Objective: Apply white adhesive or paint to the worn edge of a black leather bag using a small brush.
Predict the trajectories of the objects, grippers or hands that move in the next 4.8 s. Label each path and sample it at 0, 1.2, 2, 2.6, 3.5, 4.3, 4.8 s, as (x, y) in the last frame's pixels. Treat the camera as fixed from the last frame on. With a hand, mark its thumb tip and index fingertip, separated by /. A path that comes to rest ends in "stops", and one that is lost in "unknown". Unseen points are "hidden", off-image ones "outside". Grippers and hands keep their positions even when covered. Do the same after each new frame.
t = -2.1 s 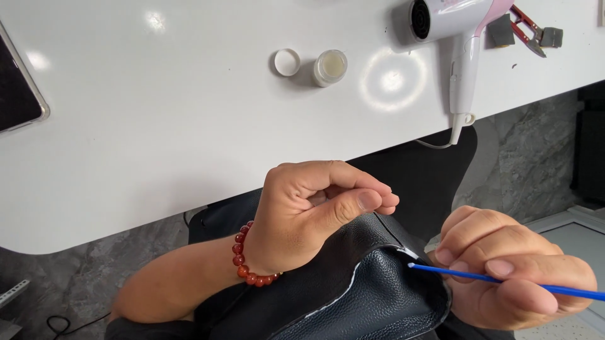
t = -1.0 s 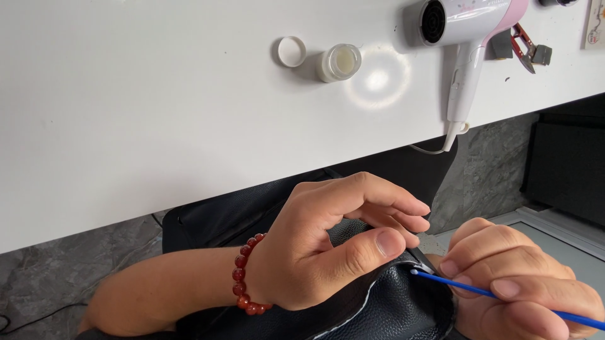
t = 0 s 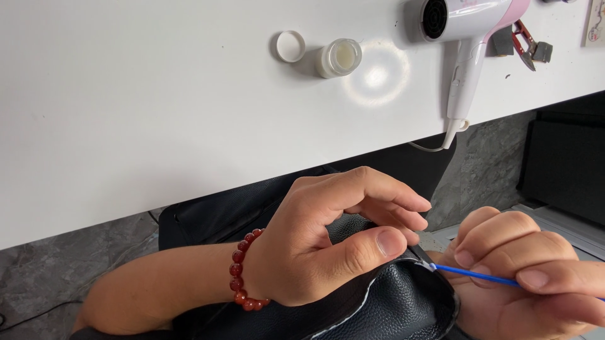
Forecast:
blue micro brush: (518, 283) (513, 273) (496, 263) (494, 264) (491, 262) (488, 261) (487, 258)
black leather bag: (352, 300) outside (372, 333) (372, 333) (366, 332) (362, 332) (360, 327)
left hand: (395, 236)/(414, 208) (403, 245)/(436, 199) (406, 248)/(426, 217) (410, 249)/(428, 216) (402, 249)/(421, 215) (401, 248)/(427, 209) (401, 245)/(419, 212)
right hand: (602, 322)/(535, 271) (519, 257)/(534, 255) (408, 244)/(482, 249) (403, 245)/(483, 250) (406, 248)/(487, 253) (441, 239)/(499, 248) (458, 245)/(511, 241)

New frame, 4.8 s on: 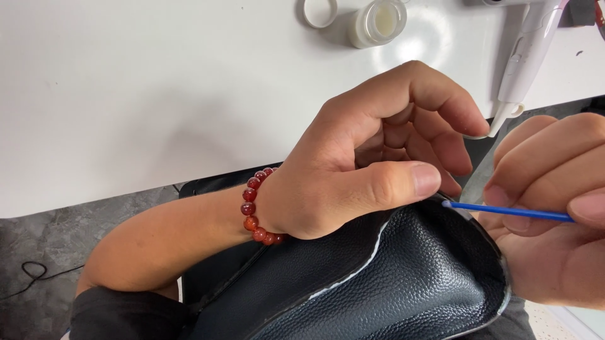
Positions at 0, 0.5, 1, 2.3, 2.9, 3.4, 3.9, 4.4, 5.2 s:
blue micro brush: (529, 213) (530, 215) (531, 215) (542, 218) (546, 215) (592, 234) outside (604, 224) (602, 224)
black leather bag: (364, 274) (363, 275) (364, 275) (362, 278) (359, 274) (379, 245) (396, 244) (389, 241) (387, 246)
left hand: (418, 177)/(444, 144) (419, 175)/(450, 141) (419, 175)/(449, 143) (430, 175)/(454, 143) (427, 173)/(452, 141) (416, 182)/(444, 145) (427, 189)/(457, 147) (420, 185)/(459, 140) (421, 189)/(460, 141)
right hand: (492, 200)/(563, 190) (462, 202)/(555, 188) (474, 199)/(556, 193) (569, 202)/(585, 193) (603, 194)/(577, 194) outside outside outside/(601, 205) outside/(602, 204)

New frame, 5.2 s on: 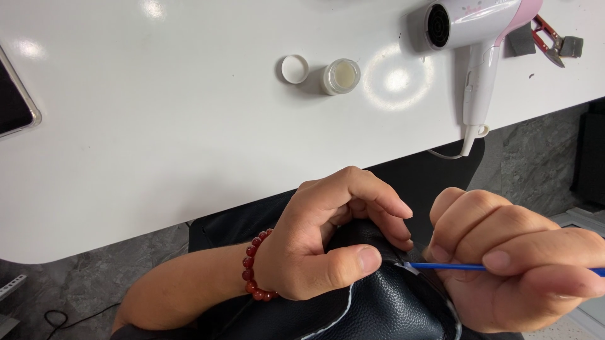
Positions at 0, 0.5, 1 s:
blue micro brush: (505, 268) (504, 266) (508, 255)
right hand: (591, 283)/(506, 252) (589, 281)/(504, 250) (593, 259)/(504, 239)

